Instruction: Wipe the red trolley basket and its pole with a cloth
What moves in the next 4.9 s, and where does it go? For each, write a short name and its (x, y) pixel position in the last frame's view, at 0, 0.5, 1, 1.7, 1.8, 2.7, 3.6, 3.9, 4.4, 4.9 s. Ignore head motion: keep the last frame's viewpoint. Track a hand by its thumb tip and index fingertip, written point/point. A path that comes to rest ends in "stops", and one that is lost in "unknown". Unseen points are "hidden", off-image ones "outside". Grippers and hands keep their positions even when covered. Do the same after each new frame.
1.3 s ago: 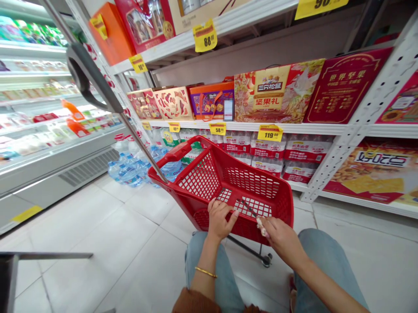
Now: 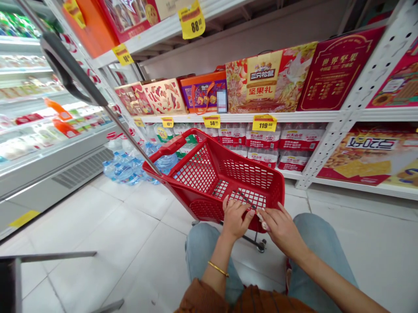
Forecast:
red shopping trolley with pole: (217, 177) (216, 176) (216, 176) (214, 175) (214, 176) (217, 179) (219, 179) (224, 179) (231, 175) (238, 174)
small pale cloth: (262, 218) (256, 219) (261, 220) (263, 224) (264, 223) (270, 237) (265, 229) (264, 226) (266, 221) (267, 235)
left hand: (252, 210)/(252, 208) (251, 209)/(247, 211) (249, 207)/(246, 211) (246, 208)/(243, 212) (246, 208)/(243, 212) (266, 234)/(265, 220) (266, 231)/(262, 235) (263, 230)/(258, 235) (257, 226)/(250, 236) (261, 231)/(250, 237)
right hand: (266, 221)/(258, 211) (261, 219)/(252, 212) (264, 222)/(256, 212) (266, 224)/(256, 217) (268, 224)/(257, 217) (268, 236)/(260, 230) (266, 228)/(257, 222) (265, 227)/(255, 221) (268, 221)/(260, 217) (265, 230)/(256, 227)

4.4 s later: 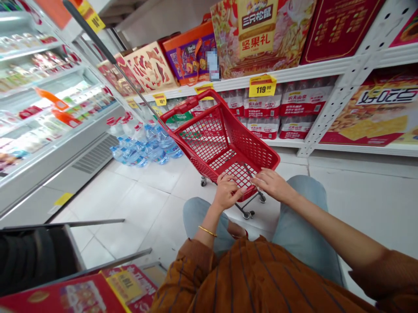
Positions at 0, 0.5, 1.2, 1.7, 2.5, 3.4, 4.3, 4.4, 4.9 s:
red shopping trolley with pole: (221, 145) (229, 143) (231, 144) (230, 143) (229, 143) (228, 142) (231, 144) (232, 143) (238, 141)
small pale cloth: (256, 184) (256, 196) (269, 180) (258, 181) (255, 189) (257, 185) (260, 185) stops
left hand: (245, 188)/(239, 197) (249, 192)/(240, 198) (250, 190)/(245, 194) (250, 189)/(247, 194) (249, 190)/(246, 194) (257, 195)/(252, 180) (246, 196)/(246, 184) (253, 197)/(250, 184) (257, 194)/(255, 183)
right hand: (258, 184)/(250, 181) (254, 192)/(247, 190) (268, 176)/(263, 174) (255, 178)/(253, 177) (257, 196)/(251, 185) (263, 186)/(255, 182) (262, 191)/(256, 186) (262, 192)/(255, 186) (269, 190)/(259, 187)

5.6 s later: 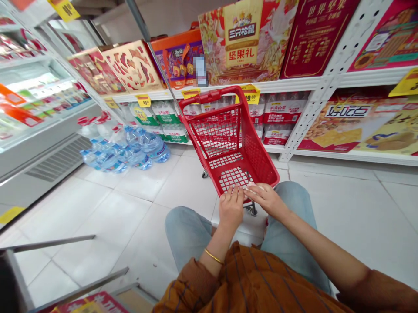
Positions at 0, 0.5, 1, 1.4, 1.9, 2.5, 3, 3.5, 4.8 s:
red shopping trolley with pole: (229, 146) (226, 145) (225, 145) (224, 145) (227, 142) (235, 145) (244, 148) (246, 152) (250, 151)
small pale cloth: (248, 190) (265, 179) (248, 188) (264, 179) (261, 175) (271, 185) (262, 182) (252, 188) (257, 183)
left hand: (242, 198)/(242, 187) (244, 195)/(243, 186) (241, 196)/(242, 186) (243, 195)/(241, 185) (252, 195)/(263, 176) (253, 203)/(270, 184) (258, 196)/(270, 180) (255, 184)/(270, 179) (245, 182)/(268, 183)
right hand: (252, 198)/(243, 192) (268, 185)/(259, 181) (252, 194)/(244, 190) (267, 185)/(259, 181) (263, 184)/(257, 177) (269, 185)/(277, 178) (255, 185)/(267, 176) (241, 195)/(253, 185) (251, 185)/(265, 176)

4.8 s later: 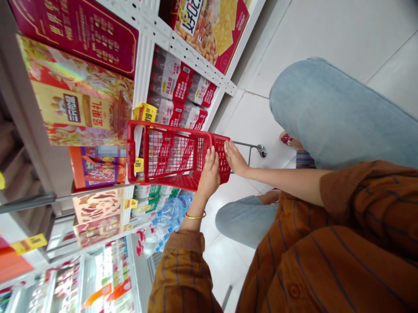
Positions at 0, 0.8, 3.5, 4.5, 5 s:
small pale cloth: (228, 149) (232, 153) (225, 154) (220, 141) (219, 158)
left hand: (214, 169)/(220, 151) (217, 170)/(222, 153) (213, 178)/(210, 163) (221, 182)/(213, 169) (220, 181)/(212, 169)
right hand: (228, 155)/(223, 139) (233, 159)/(232, 143) (222, 159)/(221, 143) (221, 155)/(216, 139) (221, 174)/(214, 161)

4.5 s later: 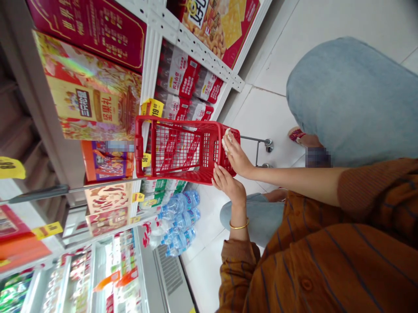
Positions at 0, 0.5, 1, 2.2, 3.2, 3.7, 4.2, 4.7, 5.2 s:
red shopping trolley with pole: (188, 152) (188, 152) (187, 151) (187, 151) (187, 150) (185, 152) (179, 156) (177, 159) (176, 159)
small pale cloth: (227, 136) (225, 154) (230, 133) (234, 135) (237, 138) (239, 148) (230, 145) (218, 141) (215, 133)
left hand: (227, 178)/(219, 164) (226, 177)/(219, 165) (228, 173)/(219, 162) (225, 167)/(217, 155) (225, 163)/(217, 151) (225, 168)/(216, 154) (225, 170)/(214, 159) (225, 166)/(217, 159) (226, 170)/(217, 159)
right hand: (228, 151)/(223, 134) (227, 170)/(221, 157) (232, 143)/(228, 127) (237, 147)/(232, 132) (238, 146)/(234, 132) (236, 150)/(231, 143) unknown

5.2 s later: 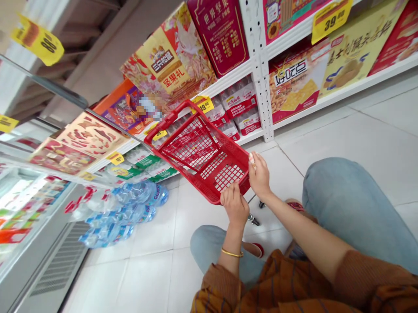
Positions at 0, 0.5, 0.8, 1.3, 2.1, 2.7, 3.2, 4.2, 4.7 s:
red shopping trolley with pole: (202, 155) (201, 157) (198, 159) (202, 161) (212, 155) (214, 149) (214, 149) (214, 151) (210, 147)
small pale cloth: (251, 159) (247, 161) (243, 173) (242, 186) (234, 202) (223, 202) (223, 205) (214, 210) (216, 202)
left hand: (239, 195)/(237, 180) (237, 197)/(235, 187) (226, 202)/(227, 198) (215, 208)/(222, 209) (227, 213)/(228, 203) (223, 214)/(226, 206) (221, 212)/(224, 206) (213, 214)/(214, 204) (213, 208)/(216, 202)
right hand: (251, 163)/(251, 152) (245, 163)/(240, 154) (241, 176)/(235, 165) (241, 195)/(234, 181) (236, 209)/(225, 199) (226, 196)/(219, 191) (225, 204)/(218, 204) (217, 209)/(210, 209) (220, 201)/(216, 202)

